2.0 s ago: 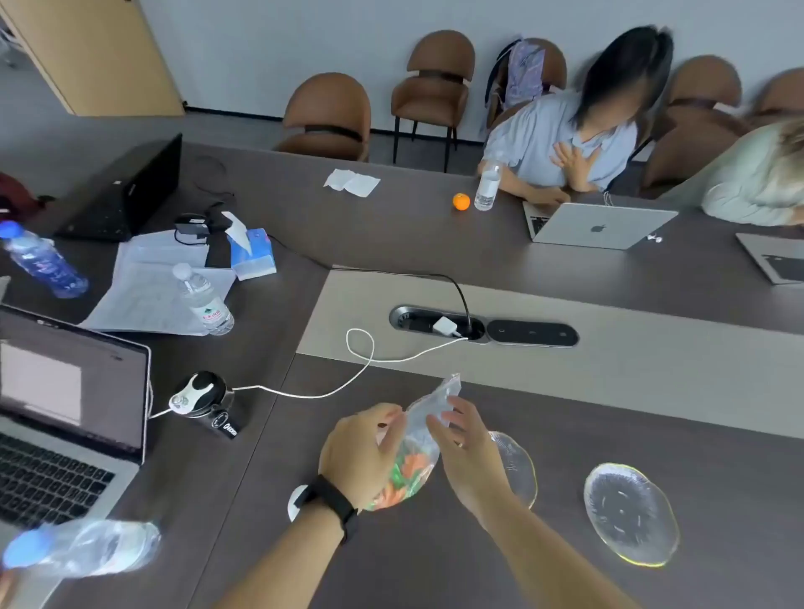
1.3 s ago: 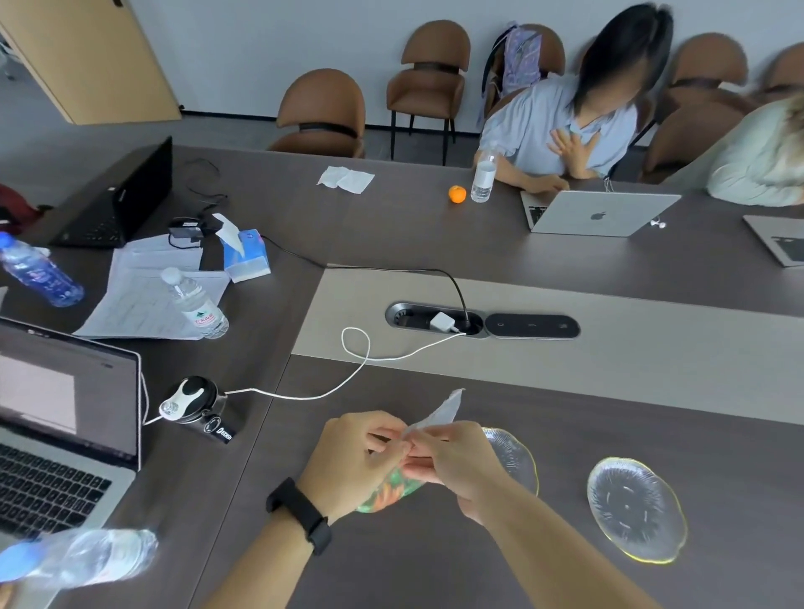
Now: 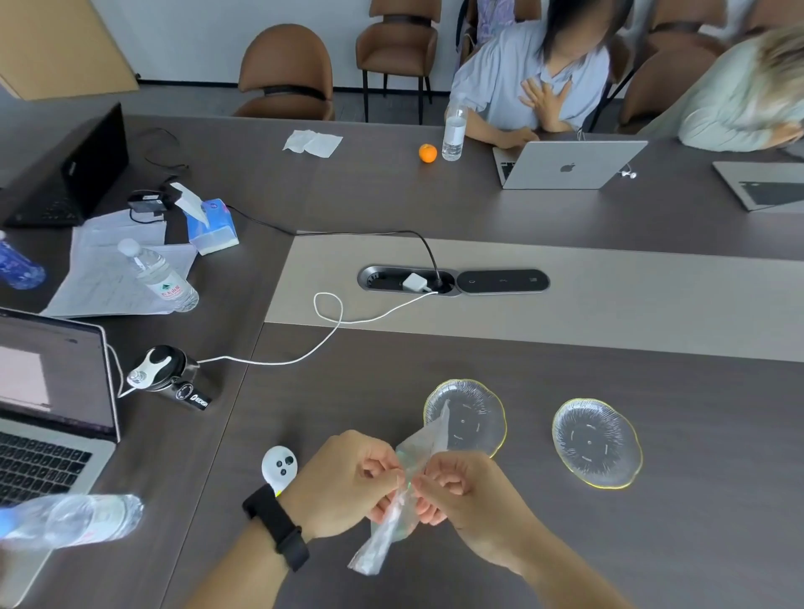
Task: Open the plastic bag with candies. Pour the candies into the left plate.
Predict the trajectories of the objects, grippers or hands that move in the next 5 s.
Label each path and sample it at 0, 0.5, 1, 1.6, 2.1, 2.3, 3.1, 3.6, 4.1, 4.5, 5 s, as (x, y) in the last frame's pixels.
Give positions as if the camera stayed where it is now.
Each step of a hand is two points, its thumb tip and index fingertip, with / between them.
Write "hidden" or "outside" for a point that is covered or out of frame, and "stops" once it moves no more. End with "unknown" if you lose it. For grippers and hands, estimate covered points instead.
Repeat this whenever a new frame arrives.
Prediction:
clear plastic zip bag: (404, 492) (405, 480) (471, 449) (496, 344) (551, 351) (545, 394) (533, 487) (530, 475) (526, 464) stops
bunch of orange and green candies: (400, 517) (405, 485) (412, 474) (458, 406) (530, 432) (530, 472) (542, 518) (540, 508) (537, 485) (523, 458) (477, 419)
left hand: (392, 473)/(395, 491) (346, 433)/(342, 445) (440, 395)/(438, 403) (434, 342)/(463, 356) (497, 357)/(560, 364) (503, 404)/(545, 403) (508, 490)/(586, 530) (534, 470)/(555, 480) (511, 446)/(537, 462) (500, 451)/(538, 453) (509, 444)/(538, 449)
right hand: (420, 483)/(420, 509) (470, 481)/(467, 508) (441, 528)/(435, 438) (490, 338)/(491, 349) (518, 400)/(536, 351) (505, 450)/(525, 397) (530, 535)/(544, 483) (552, 505)/(536, 483) (529, 466)/(524, 464) (520, 471)/(513, 440) (520, 457)/(512, 435)

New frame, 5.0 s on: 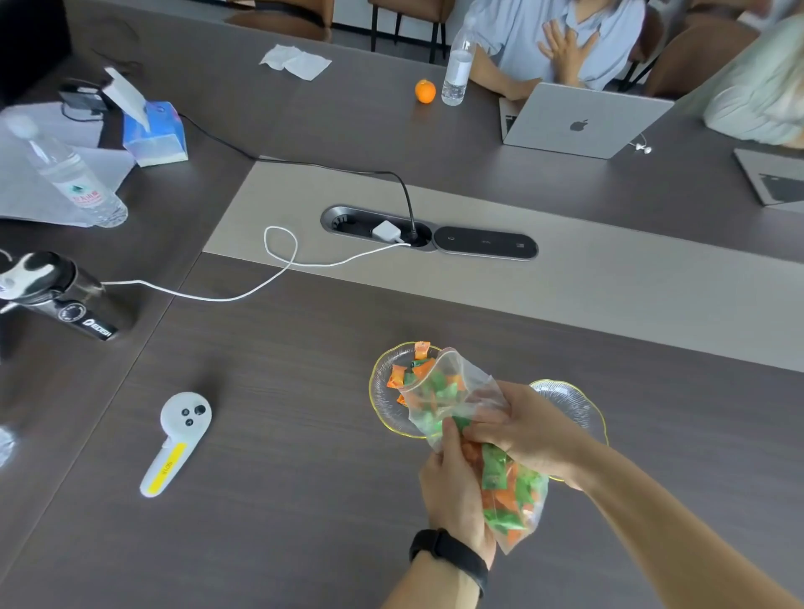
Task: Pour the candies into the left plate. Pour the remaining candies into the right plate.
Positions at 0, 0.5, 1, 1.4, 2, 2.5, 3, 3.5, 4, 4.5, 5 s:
clear plastic zip bag: (477, 446) (480, 433) (473, 434) (468, 435) (469, 442) (598, 462) (637, 483) (621, 461) (612, 429) (616, 412) (611, 416)
bunch of orange and green candies: (505, 492) (512, 483) (502, 497) (498, 499) (491, 505) (604, 504) (637, 520) (621, 482) (586, 433) (590, 435) (581, 437)
left hand: (456, 419)/(490, 429) (448, 401)/(486, 412) (456, 418)/(477, 420) (454, 439)/(474, 437) (443, 419)/(472, 426) (557, 416)/(595, 434) (607, 461)/(633, 468) (620, 439)/(637, 446) (596, 452)/(604, 449) (581, 409)/(595, 435) (590, 431)/(609, 391)
right hand: (466, 436)/(462, 410) (471, 416)/(467, 397) (468, 423)/(467, 412) (482, 435)/(473, 428) (464, 426)/(462, 417) (592, 427)/(594, 424) (628, 458)/(622, 451) (616, 440)/(623, 440) (646, 406)/(676, 447) (670, 393)/(640, 392) (648, 399)/(647, 395)

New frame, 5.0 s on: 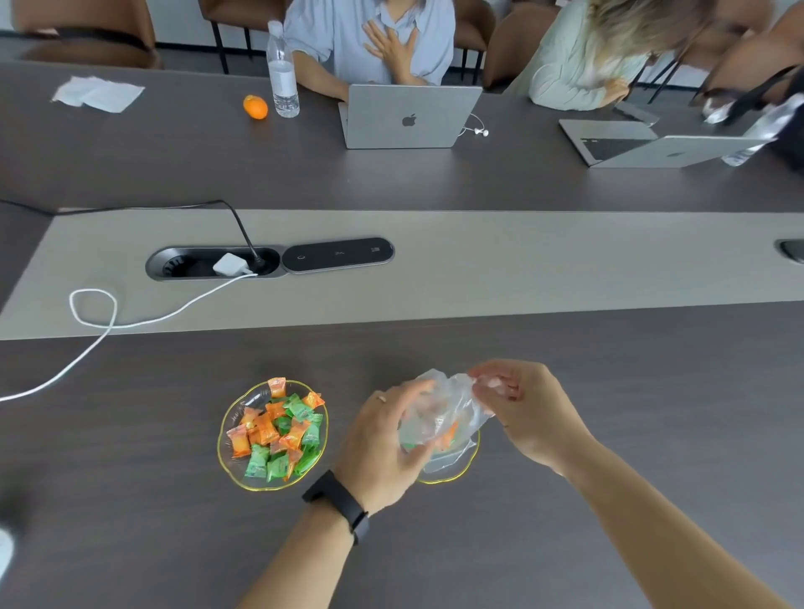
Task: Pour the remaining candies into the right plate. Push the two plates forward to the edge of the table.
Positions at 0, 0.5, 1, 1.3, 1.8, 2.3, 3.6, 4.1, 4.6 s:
clear plastic zip bag: (445, 412) (479, 397) (479, 379) (467, 347) (335, 389) (35, 475) (60, 382) hidden hidden
gold-rimmed glass plate: (273, 434) (273, 434) (273, 434) (273, 434) (273, 434) (273, 434) (304, 311) (317, 277) (314, 279)
gold-rimmed glass plate: (433, 434) (433, 434) (433, 434) (433, 434) (433, 434) (433, 434) (407, 317) (398, 270) (400, 273)
bunch of orange and green candies: (275, 433) (275, 433) (275, 433) (275, 433) (275, 433) (275, 433) (301, 307) (318, 272) (315, 273)
bunch of orange and green candies: (440, 434) (430, 441) (430, 441) (430, 441) (430, 441) (430, 441) (405, 315) (398, 267) (400, 270)
left hand: (430, 433)/(439, 387) (444, 380)/(451, 380) (421, 394)/(425, 375) (434, 377)/(432, 380) (316, 366)/(299, 383) (69, 474)/outside (266, 328)/(266, 329) (289, 292)/(291, 291) (285, 294)/(290, 291)
right hand: (474, 386)/(465, 385) (472, 414)/(477, 404) (487, 387)/(496, 396) (473, 372)/(480, 356) (385, 380)/(369, 368) (411, 412)/(400, 409) (419, 349)/(425, 349) (422, 292)/(423, 289) (424, 297)/(423, 294)

